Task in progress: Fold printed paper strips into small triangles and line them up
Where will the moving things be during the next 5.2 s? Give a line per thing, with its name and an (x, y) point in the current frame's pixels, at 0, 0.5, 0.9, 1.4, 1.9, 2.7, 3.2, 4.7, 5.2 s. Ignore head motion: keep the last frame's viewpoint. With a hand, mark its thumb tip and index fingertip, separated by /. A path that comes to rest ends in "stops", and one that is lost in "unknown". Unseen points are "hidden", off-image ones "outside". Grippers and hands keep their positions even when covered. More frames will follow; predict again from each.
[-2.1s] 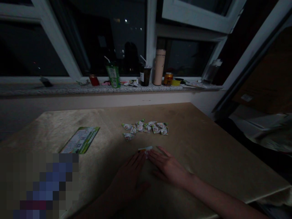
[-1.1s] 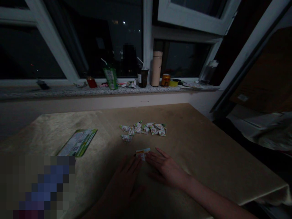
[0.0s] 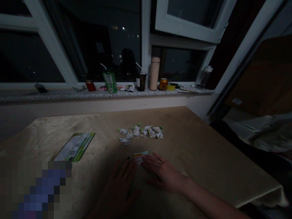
left hand: (138, 188)/(139, 165) (139, 189)/(139, 164) (136, 190)/(139, 164) (136, 194)/(140, 164) (139, 192)/(142, 164) (138, 193)/(140, 164) (137, 184)/(141, 164) (131, 171)/(136, 159) (131, 182)/(141, 171)
right hand: (148, 184)/(141, 165) (146, 184)/(140, 164) (146, 183)/(140, 164) (149, 176)/(142, 162) (150, 172)/(145, 162) (152, 169)/(146, 164) (144, 165)/(140, 148) (142, 165)/(137, 151) (142, 162)/(138, 159)

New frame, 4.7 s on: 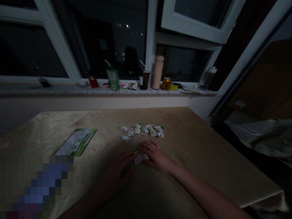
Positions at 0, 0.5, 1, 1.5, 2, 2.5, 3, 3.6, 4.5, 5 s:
left hand: (131, 169)/(137, 157) (131, 179)/(141, 169) (132, 177)/(143, 164) (134, 182)/(143, 164) (133, 191)/(141, 163) (135, 192)/(142, 162) (136, 195)/(143, 165) (136, 196)/(144, 165) (138, 191)/(144, 165) (138, 191)/(144, 165)
right hand: (142, 163)/(138, 149) (143, 160)/(138, 157) (146, 161)/(143, 161) (149, 171)/(145, 166) (147, 172)/(144, 166) (146, 157)/(149, 160) (143, 155)/(150, 159) (146, 157)/(150, 160) stops

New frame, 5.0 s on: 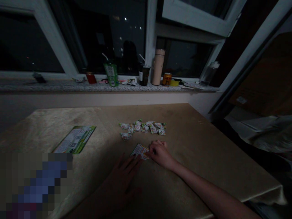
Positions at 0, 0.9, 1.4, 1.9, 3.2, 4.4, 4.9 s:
left hand: (138, 188)/(144, 162) (137, 189)/(145, 161) (138, 193)/(146, 161) (138, 193)/(145, 161) (143, 196)/(146, 162) (141, 195)/(145, 161) (141, 194)/(145, 161)
right hand: (146, 153)/(151, 155) (147, 153)/(151, 155) (146, 152)/(149, 152) (152, 178)/(145, 163) (153, 169)/(144, 161) (155, 164)/(148, 159) (157, 162)/(151, 159)

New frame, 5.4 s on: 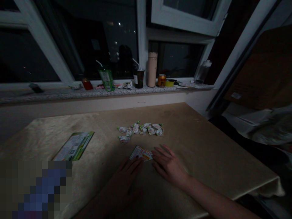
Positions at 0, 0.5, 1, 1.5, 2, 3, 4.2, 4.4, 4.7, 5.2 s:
printed paper strip: (141, 154) (142, 153) (142, 155) (141, 156) (140, 154) (146, 160) (145, 163) (145, 163) (145, 162) (147, 158)
left hand: (139, 189)/(145, 164) (139, 185)/(145, 163) (137, 180)/(143, 163) (136, 165)/(143, 165) (133, 165)/(143, 163) (136, 164)/(143, 160) (137, 166)/(145, 166) (136, 168)/(146, 165) (141, 180)/(147, 165) unknown
right hand: (155, 164)/(151, 158) (155, 166)/(149, 163) (153, 169)/(148, 169) (150, 172)/(145, 164) (148, 166)/(143, 162) (150, 153)/(150, 140) (149, 160)/(147, 159) (151, 170)/(146, 164) (151, 176)/(145, 164) (150, 180)/(146, 164)

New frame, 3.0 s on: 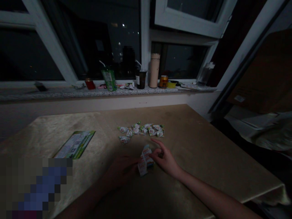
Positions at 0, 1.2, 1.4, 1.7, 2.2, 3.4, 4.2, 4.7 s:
left hand: (135, 165)/(142, 161) (136, 167)/(145, 167) (135, 169)/(145, 166) (140, 181)/(147, 167) unknown
right hand: (150, 155)/(151, 141) (149, 162)/(146, 160) (150, 172)/(146, 166) (150, 178)/(145, 165) (149, 182)/(145, 165) (147, 159)/(155, 160) stops

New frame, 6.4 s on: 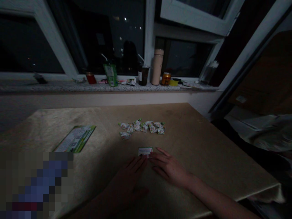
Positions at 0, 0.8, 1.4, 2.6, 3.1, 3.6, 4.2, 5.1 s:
left hand: (143, 189)/(148, 160) (145, 191)/(147, 159) (144, 190)/(144, 159) (134, 182)/(142, 160) (139, 189)/(144, 159) (143, 194)/(146, 160) (142, 194)/(145, 160) (140, 191)/(145, 158)
right hand: (154, 168)/(146, 161) (153, 170)/(146, 158) (154, 168)/(147, 158) (154, 167)/(147, 158) (151, 171)/(145, 160) (152, 170)/(145, 160) (154, 166)/(149, 157) (151, 157)/(149, 148)

